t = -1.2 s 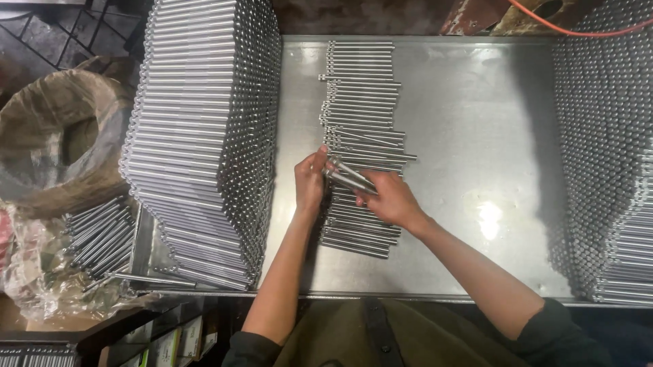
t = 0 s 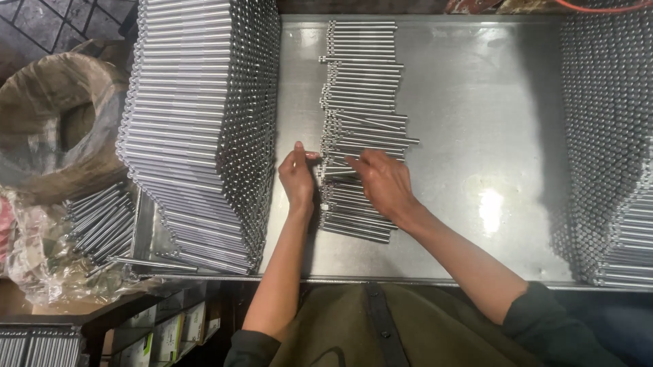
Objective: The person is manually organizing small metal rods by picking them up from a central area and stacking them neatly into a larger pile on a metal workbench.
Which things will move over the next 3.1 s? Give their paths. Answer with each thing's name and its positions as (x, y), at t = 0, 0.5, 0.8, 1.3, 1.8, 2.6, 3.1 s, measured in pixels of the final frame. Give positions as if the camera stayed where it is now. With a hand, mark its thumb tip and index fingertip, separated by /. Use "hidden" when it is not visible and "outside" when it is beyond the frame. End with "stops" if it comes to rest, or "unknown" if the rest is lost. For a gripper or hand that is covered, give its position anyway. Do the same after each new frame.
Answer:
small bunch of shiny metal rods: (349, 165) (343, 178) (338, 176) (347, 179) hidden hidden hidden
small cylindrical metal ring gauge: hidden hidden hidden hidden (314, 174) (306, 182) (299, 192)
left hand: (298, 144)/(316, 159) (316, 147)/(329, 171) (316, 149)/(332, 171) (319, 144)/(332, 166) (303, 151)/(316, 170) (300, 161)/(310, 171) (293, 171)/(303, 179)
right hand: (364, 170)/(352, 169) (352, 187)/(353, 192) (349, 186)/(349, 194) (356, 182)/(349, 180) (364, 159)/(374, 126) (593, 68)/(637, 35) outside

